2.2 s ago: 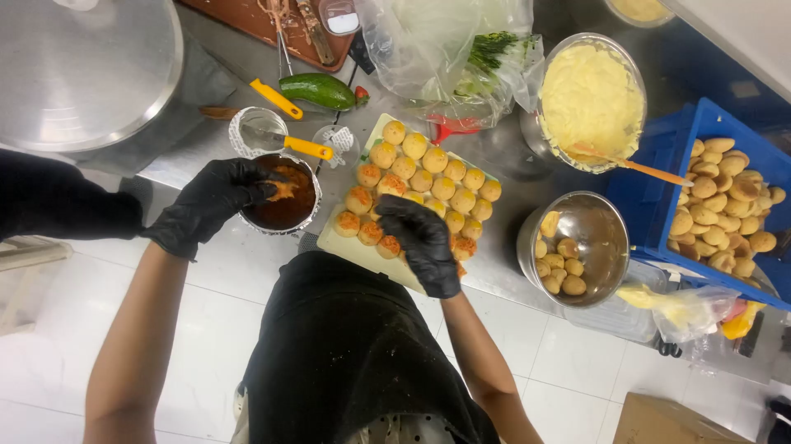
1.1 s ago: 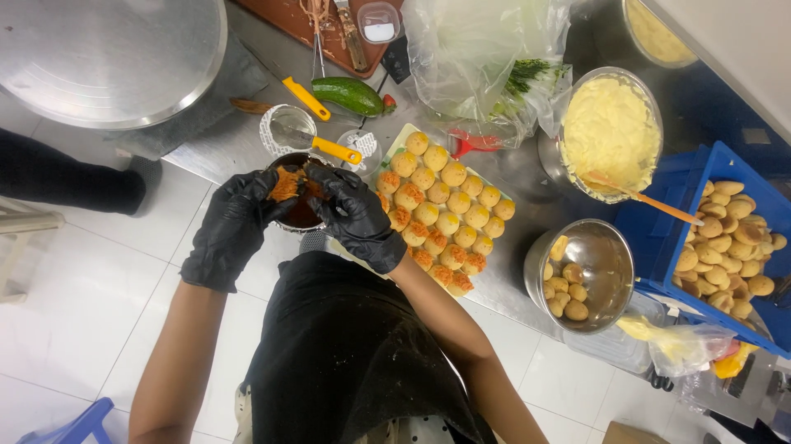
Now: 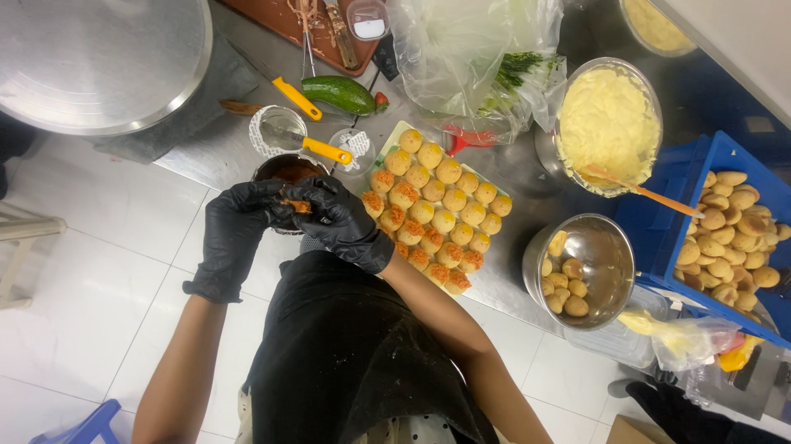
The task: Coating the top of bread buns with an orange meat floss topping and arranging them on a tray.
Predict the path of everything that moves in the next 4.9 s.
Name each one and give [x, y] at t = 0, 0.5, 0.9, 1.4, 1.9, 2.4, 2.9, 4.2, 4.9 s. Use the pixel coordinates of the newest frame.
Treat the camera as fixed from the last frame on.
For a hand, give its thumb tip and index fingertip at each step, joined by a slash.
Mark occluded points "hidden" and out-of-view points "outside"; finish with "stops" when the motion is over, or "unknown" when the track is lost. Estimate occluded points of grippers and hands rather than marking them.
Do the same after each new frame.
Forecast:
orange meat floss clump: [297, 206] [315, 198] [376, 203] [430, 209] hidden hidden hidden [423, 212] [423, 212]
left hand: [276, 208]/[279, 189] [273, 205]/[271, 190] [303, 220]/[294, 187] [334, 226]/[332, 192] [329, 227]/[326, 197] [340, 229]/[341, 197] [337, 233]/[335, 200] [336, 233]/[334, 202] [318, 218]/[313, 189]
right hand: [303, 224]/[296, 191] [316, 211]/[313, 188] [377, 215]/[376, 191] [430, 215]/[435, 203] [429, 210]/[429, 201] [428, 214]/[430, 201] [432, 213]/[437, 192] [437, 208]/[441, 192] [434, 217]/[434, 205]

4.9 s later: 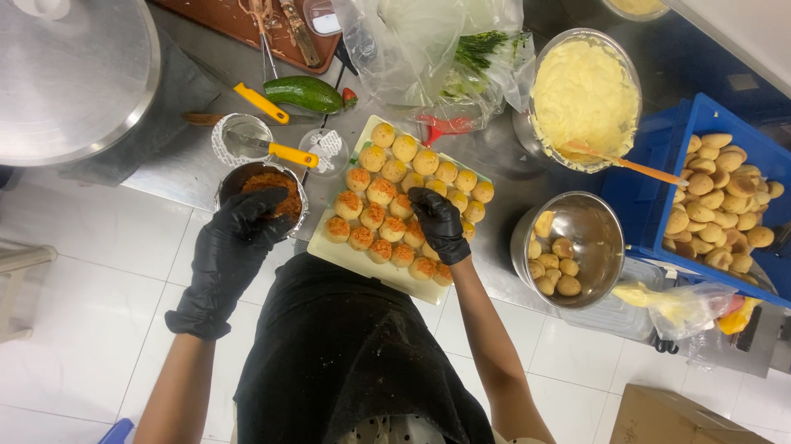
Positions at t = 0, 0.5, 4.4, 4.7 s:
left hand: [286, 223]/[277, 194] [228, 206]/[219, 182] [556, 381]/[564, 389] [567, 326]/[573, 330]
right hand: [414, 207]/[412, 194] [375, 210]/[368, 195] [506, 359]/[505, 342] [558, 341]/[571, 312]

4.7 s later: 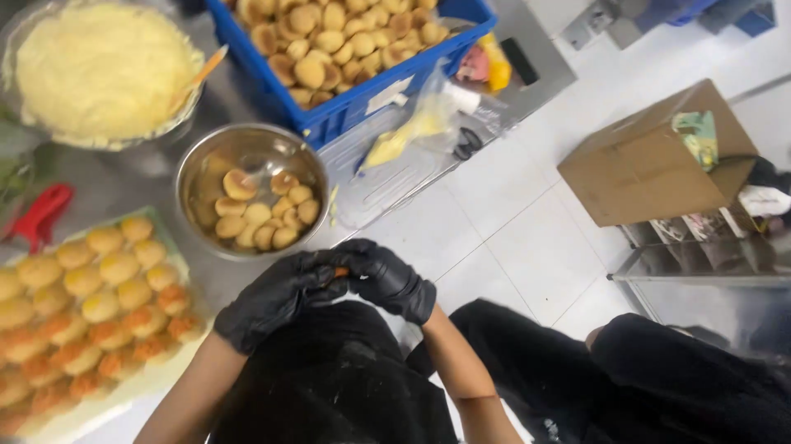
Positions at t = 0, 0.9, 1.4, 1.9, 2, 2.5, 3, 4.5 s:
orange meat floss clump: [340, 271] [202, 286] [133, 293] [132, 279] [132, 280] [143, 277] hidden hidden
left hand: [328, 280]/[346, 270] [219, 365]/[227, 341] [149, 295]/[135, 275] [122, 284]/[115, 262] [119, 284]/[114, 263] [130, 290]/[132, 266] [125, 284]/[120, 260] outside
right hand: [339, 294]/[320, 265] [238, 365]/[204, 355] [149, 300]/[126, 287] [156, 278]/[144, 266] [155, 280]/[143, 267] [167, 273]/[150, 266] [169, 267]/[158, 266] outside

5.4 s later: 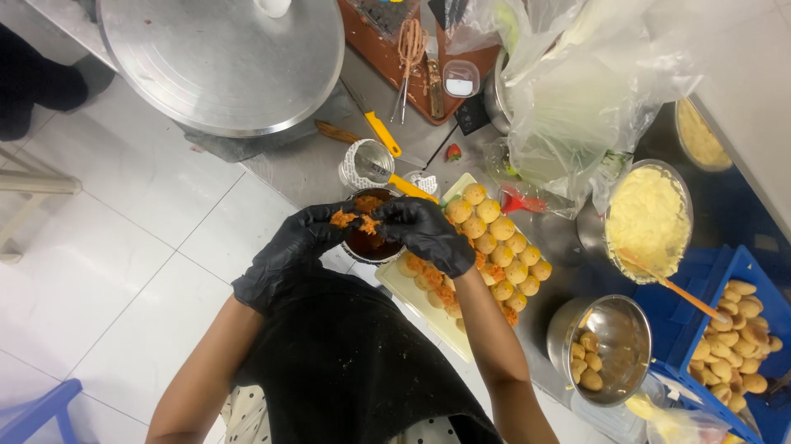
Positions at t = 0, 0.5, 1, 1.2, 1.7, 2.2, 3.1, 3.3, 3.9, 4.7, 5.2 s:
orange meat floss clump: [351, 221] [371, 215] [363, 216] [355, 203] [394, 222] [455, 270] [517, 280] hidden hidden [515, 289] [515, 289]
left hand: [344, 224]/[353, 212] [368, 221]/[373, 209] [362, 219]/[365, 211] [358, 209]/[361, 200] [393, 223]/[405, 210] [458, 281]/[468, 270] [512, 275]/[521, 273] [509, 276]/[517, 274] [509, 274]/[524, 264] [505, 257]/[519, 227] [364, 227]/[362, 196]
right hand: [382, 233]/[378, 218] [396, 235]/[393, 217] [382, 234]/[382, 218] [392, 228]/[393, 217] [402, 239]/[408, 211] [467, 298]/[476, 271] [517, 286]/[523, 277] [516, 287]/[520, 277] [528, 293]/[526, 282] [542, 295]/[541, 285] [360, 223]/[352, 207]

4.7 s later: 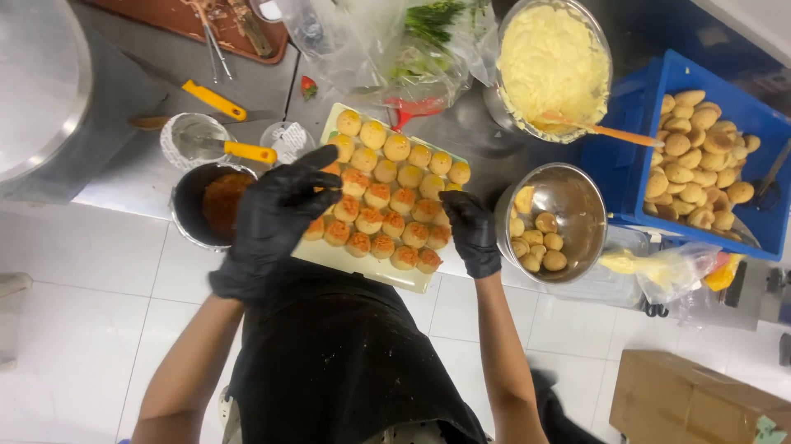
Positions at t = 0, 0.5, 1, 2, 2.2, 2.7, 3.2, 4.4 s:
orange meat floss clump: hidden hidden hidden [202, 218] [203, 216] [196, 219] [348, 249] [446, 216]
left hand: [330, 196]/[330, 154] [149, 233]/[131, 200] [148, 233]/[138, 202] [212, 229]/[210, 207] [202, 225]/[202, 211] [189, 216]/[207, 202] [345, 248]/[353, 235] [434, 214]/[444, 202]
right hand: [443, 208]/[437, 198] [222, 217]/[208, 203] [215, 221]/[221, 213] [234, 217]/[227, 200] [254, 215]/[241, 197] [227, 244]/[199, 198] [347, 262]/[339, 229] [448, 224]/[447, 212]

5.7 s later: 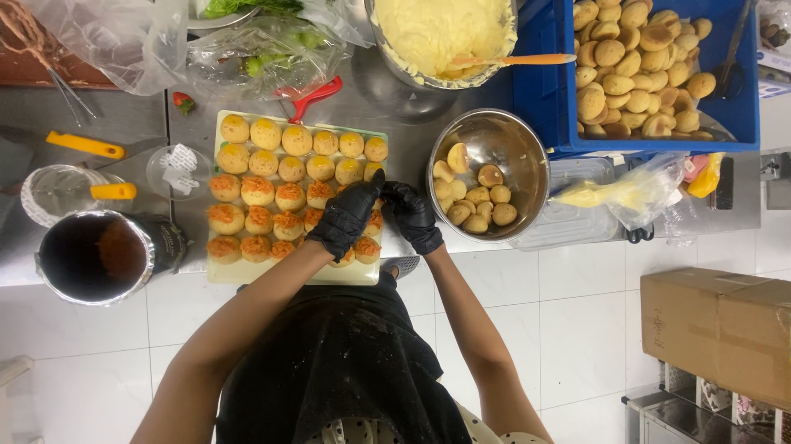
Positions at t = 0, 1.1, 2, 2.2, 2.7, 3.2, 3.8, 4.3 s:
orange meat floss clump: hidden hidden hidden hidden [75, 257] [65, 261] [69, 269] [61, 276]
left hand: [372, 194]/[379, 182] [106, 235]/[64, 197] [83, 278]/[83, 253] [62, 274]/[52, 247] [76, 275]/[83, 241] [40, 271]/[56, 249] [71, 276]/[91, 259] [81, 280]/[93, 261]
right hand: [386, 204]/[382, 190] [342, 221]/[337, 207] [134, 243]/[134, 246] [143, 249]/[125, 234] [102, 267]/[70, 245] [131, 266]/[100, 242] [79, 274]/[44, 250] [62, 301]/outside

